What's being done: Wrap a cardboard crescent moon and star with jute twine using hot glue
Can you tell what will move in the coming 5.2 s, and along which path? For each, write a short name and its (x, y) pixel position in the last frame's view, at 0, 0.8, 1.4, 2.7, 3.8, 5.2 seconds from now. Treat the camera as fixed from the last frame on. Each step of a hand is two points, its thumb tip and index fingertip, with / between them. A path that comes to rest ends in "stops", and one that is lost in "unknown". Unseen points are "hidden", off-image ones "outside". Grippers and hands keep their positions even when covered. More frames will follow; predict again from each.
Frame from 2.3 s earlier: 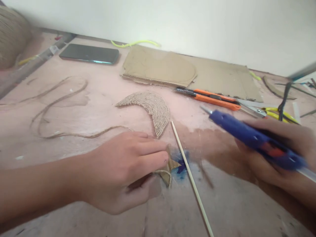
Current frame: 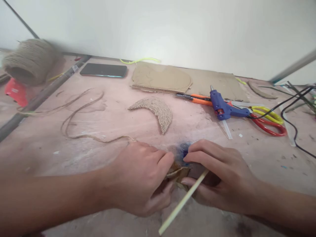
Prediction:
thin wooden stick: (185, 201) (200, 197) (199, 200) (189, 195) (187, 197) (201, 157)
cardboard star: (178, 176) (177, 176) (175, 178) (174, 177) (175, 177) (184, 180)
strand of jute twine: (89, 137) (99, 132) (97, 134) (94, 136) (94, 136) (92, 136)
left hand: (173, 176)/(164, 179) (174, 161)/(168, 168) (172, 157)/(167, 162) (172, 155)/(171, 160) (171, 155)/(169, 160) (176, 181)/(174, 161)
right hand: (187, 174)/(186, 165) (187, 178)/(182, 171) (190, 177)/(182, 174) (190, 176)/(180, 172) (191, 175)/(183, 170) (202, 137)/(203, 134)

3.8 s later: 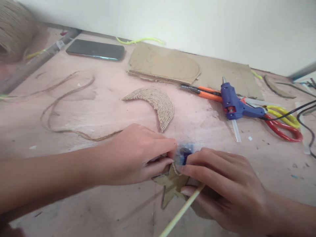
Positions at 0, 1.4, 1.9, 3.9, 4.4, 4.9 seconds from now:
thin wooden stick: (184, 209) (203, 162) (187, 117) stops
cardboard star: (172, 184) (182, 188) (180, 177) (177, 180) stops
strand of jute twine: (75, 132) (73, 132) (74, 131) (77, 128) (79, 127) (82, 127)
left hand: (169, 157)/(167, 163) (172, 188)/(172, 165) (170, 182)/(164, 170) (162, 171)/(165, 178) (157, 176)/(163, 181) (158, 175)/(162, 181)
right hand: (190, 181)/(181, 176) (207, 139)/(209, 135) (201, 158)/(187, 142) unknown

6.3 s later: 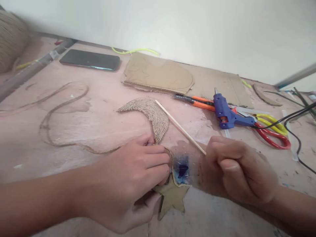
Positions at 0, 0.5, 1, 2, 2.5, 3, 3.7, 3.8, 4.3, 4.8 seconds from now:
cardboard star: (172, 194) (175, 196) (175, 201) (174, 197) (174, 195) (175, 195) (174, 197) (175, 197) (175, 197) (178, 193)
left hand: (156, 187)/(160, 195) (158, 189)/(158, 197) (160, 197)/(160, 201) (159, 186)/(159, 195) (158, 187)/(160, 197) (159, 187)/(159, 197) (162, 187)/(162, 196) (162, 188)/(162, 196) (162, 187)/(160, 195) (162, 181)/(161, 190)

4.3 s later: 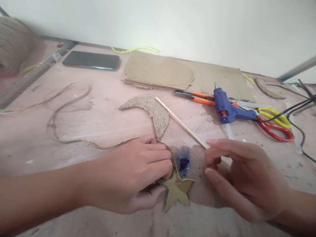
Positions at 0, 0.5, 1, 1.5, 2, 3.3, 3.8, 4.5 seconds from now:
left hand: (163, 180)/(162, 187) (163, 174)/(163, 182) (164, 173)/(163, 182) (166, 173)/(161, 182) (169, 173)/(161, 183) stops
right hand: (209, 169)/(206, 146) (199, 174)/(194, 175) (191, 174)/(188, 173) (190, 171)/(186, 171) (189, 172)/(187, 173) (186, 166)/(189, 170) (184, 170)/(190, 177) (189, 162)/(193, 169)

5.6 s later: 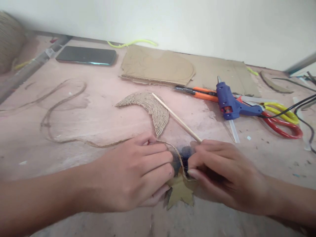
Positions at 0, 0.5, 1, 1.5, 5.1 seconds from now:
cardboard star: (181, 189) (182, 189) (181, 190) (184, 192) (177, 184)
strand of jute twine: (77, 140) (77, 140) (76, 139) (77, 140) (68, 145)
left hand: (169, 175)/(159, 182) (170, 178)/(159, 183) (163, 180)/(155, 188) (164, 180)/(159, 189) (166, 177)/(163, 180)
right hand: (190, 168)/(195, 178) (190, 168)/(195, 176) (190, 177)/(197, 184) (213, 145)/(220, 167) (231, 145)/(222, 137)

